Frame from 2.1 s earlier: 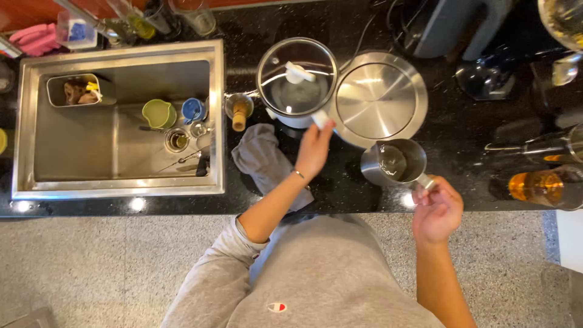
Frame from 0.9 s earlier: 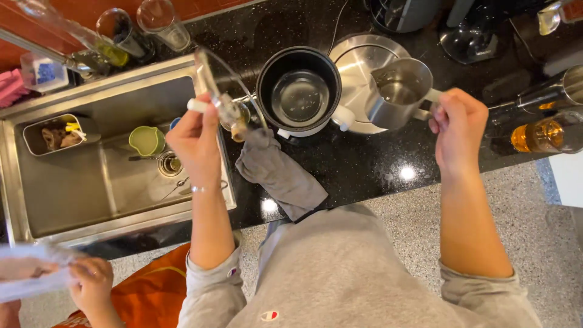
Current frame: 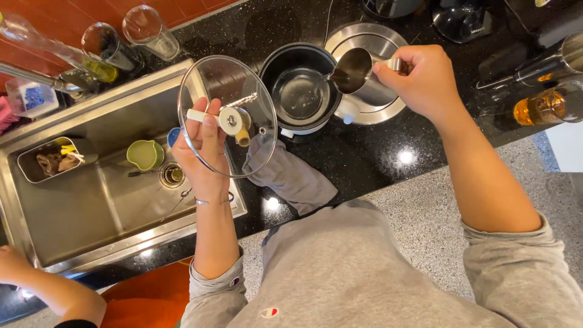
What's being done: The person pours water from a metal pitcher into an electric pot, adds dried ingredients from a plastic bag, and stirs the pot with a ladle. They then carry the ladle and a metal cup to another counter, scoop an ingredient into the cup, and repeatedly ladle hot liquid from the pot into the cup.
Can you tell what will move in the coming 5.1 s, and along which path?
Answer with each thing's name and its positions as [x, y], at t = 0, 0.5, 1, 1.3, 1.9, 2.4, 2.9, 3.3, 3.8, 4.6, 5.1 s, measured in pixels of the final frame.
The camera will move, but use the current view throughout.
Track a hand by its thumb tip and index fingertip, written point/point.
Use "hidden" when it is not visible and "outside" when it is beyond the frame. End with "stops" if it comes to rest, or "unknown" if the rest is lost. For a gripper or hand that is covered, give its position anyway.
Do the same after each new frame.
glass pot lid with white handle: [228, 117] [230, 114] [227, 117] [229, 118] [235, 118] [237, 118] [241, 121] [244, 126] [225, 122] [193, 138] [197, 139]
stainless steel pitcher: [366, 77] [371, 76] [372, 72] [376, 64] [382, 39] [382, 28] [384, 35] [420, 51] [429, 81] [431, 105] [431, 105]
left hand: [208, 119]/[203, 102] [209, 116]/[207, 100] [206, 120]/[206, 104] [207, 120]/[209, 105] [211, 121]/[210, 106] [215, 122]/[213, 105] [217, 124]/[216, 108] [220, 125]/[226, 111] [205, 124]/[212, 109] [170, 153]/[171, 134] [167, 143]/[173, 127]
right hand: [376, 69]/[397, 80] [385, 74]/[408, 83] [376, 73]/[397, 79] [372, 71]/[392, 76] [368, 75]/[389, 79] [367, 80]/[382, 73] [376, 66]/[394, 61] [443, 65]/[433, 79] [448, 110]/[451, 104] [284, 114]/[278, 109] [288, 115]/[284, 119]

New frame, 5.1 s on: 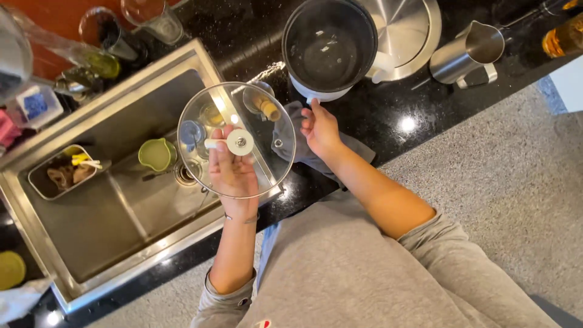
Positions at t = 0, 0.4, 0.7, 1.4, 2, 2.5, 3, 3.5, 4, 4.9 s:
glass pot lid with white handle: [237, 140] [241, 140] [238, 142] [241, 133] [238, 131] [243, 134] [244, 134] [241, 138] [247, 139] [325, 98]
stainless steel pitcher: [467, 54] [467, 54] [467, 54] [467, 54] [467, 54] [467, 54] [467, 54] [467, 54] [467, 54] [464, 40]
white electric pot: [329, 49] [329, 49] [329, 49] [317, 40] [326, 32] [326, 32] [326, 32] [328, 32] [316, 34] [282, 29]
left hand: [219, 145]/[219, 129] [222, 144]/[224, 128] [219, 145]/[222, 127] [225, 139]/[223, 125] [221, 138]/[222, 127] [226, 142]/[227, 129] [228, 140]/[227, 126] [223, 145]/[224, 132] [228, 145]/[228, 131] [311, 98]/[307, 85]
right hand: [315, 100]/[312, 105] [320, 103]/[309, 107] [376, 101]/[373, 97] [373, 33]/[375, 10] [323, 96]/[328, 97] [326, 86]/[323, 94] [334, 81]/[324, 93] [381, 29]/[387, 5] [367, 26]/[368, 6] [481, 67]/[474, 67]

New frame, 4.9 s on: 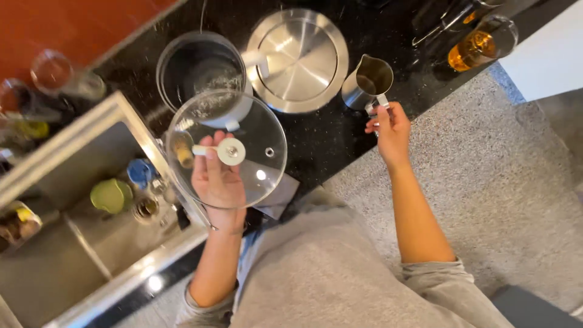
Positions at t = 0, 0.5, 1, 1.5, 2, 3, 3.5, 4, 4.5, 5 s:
glass pot lid with white handle: [227, 149] [100, 248] outside outside outside outside outside outside outside outside
stainless steel pitcher: [368, 83] [291, 137] [11, 281] outside [45, 233] outside outside outside outside outside
left hand: [210, 152]/[210, 138] [83, 267]/[82, 247] outside outside outside outside outside outside outside outside
right hand: [382, 107]/[378, 107] [358, 139]/[356, 146] [107, 228]/[112, 229] [35, 255]/[44, 254] [94, 223]/[99, 220] outside outside outside outside outside

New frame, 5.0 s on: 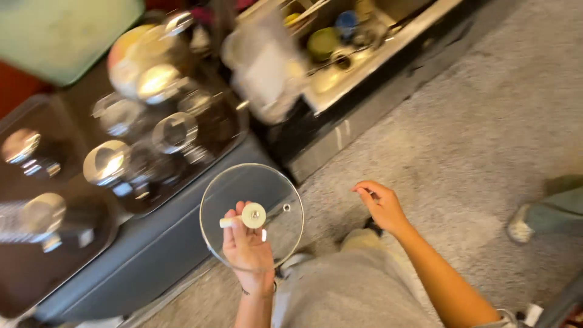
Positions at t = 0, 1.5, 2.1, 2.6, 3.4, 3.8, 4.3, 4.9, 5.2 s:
glass pot lid with white handle: [252, 216] outside outside outside stops
clear plastic bag of dried ingredients with white label: [266, 66] [266, 66] [266, 66] [266, 66] [266, 66] [266, 66] [266, 66] [266, 66] [228, 63]
left hand: [233, 224]/[232, 211] outside outside outside outside outside outside/[415, 4] [269, 85]/[245, 99] [258, 90]/[224, 101]
right hand: [357, 193]/[352, 192] outside outside outside outside outside outside [272, 52]/[258, 39] [267, 72]/[261, 65]

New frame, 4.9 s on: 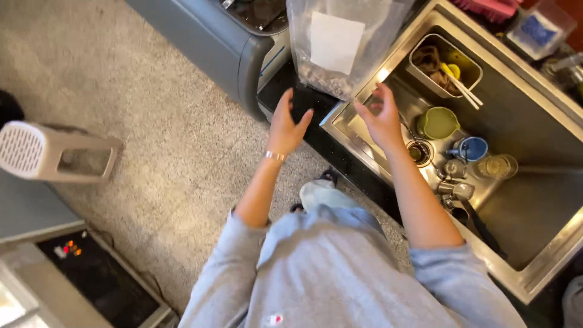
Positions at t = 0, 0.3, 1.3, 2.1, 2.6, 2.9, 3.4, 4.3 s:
clear plastic bag of dried ingredients with white label: [339, 46] [347, 57] [563, 275] outside outside outside outside outside
left hand: [313, 111]/[294, 90] [320, 100]/[302, 67] [482, 298]/[495, 278] outside outside outside outside outside
right hand: [359, 106]/[377, 86] [346, 105]/[357, 96] [504, 310]/[505, 297] outside outside outside outside outside

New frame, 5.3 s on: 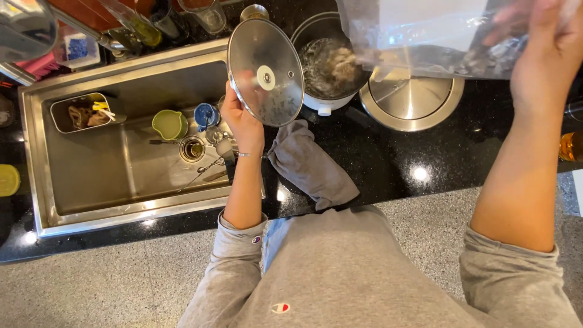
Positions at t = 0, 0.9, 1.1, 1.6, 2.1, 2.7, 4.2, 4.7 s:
glass pot lid with white handle: [265, 74] [279, 63] [320, 46] [312, 54] [301, 43] [301, 43] hidden hidden
clear plastic bag of dried ingredients with white label: [437, 35] [467, 63] [479, 63] [470, 72] [434, 81] [272, 126] [122, 184] [3, 231]
left hand: [249, 84]/[251, 74] [266, 62]/[267, 56] [315, 41]/[315, 32] [328, 52]/[330, 47] [358, 105]/[361, 62] [269, 144]/[277, 146] [91, 241]/[93, 238] outside/[4, 255]
right hand: [546, 14]/[514, 21] [494, 102]/[469, 79] [497, 107]/[473, 83] [484, 114]/[459, 91] [448, 127]/[423, 108] [381, 121]/[373, 133] [145, 175]/[152, 169] [47, 224]/[40, 207]

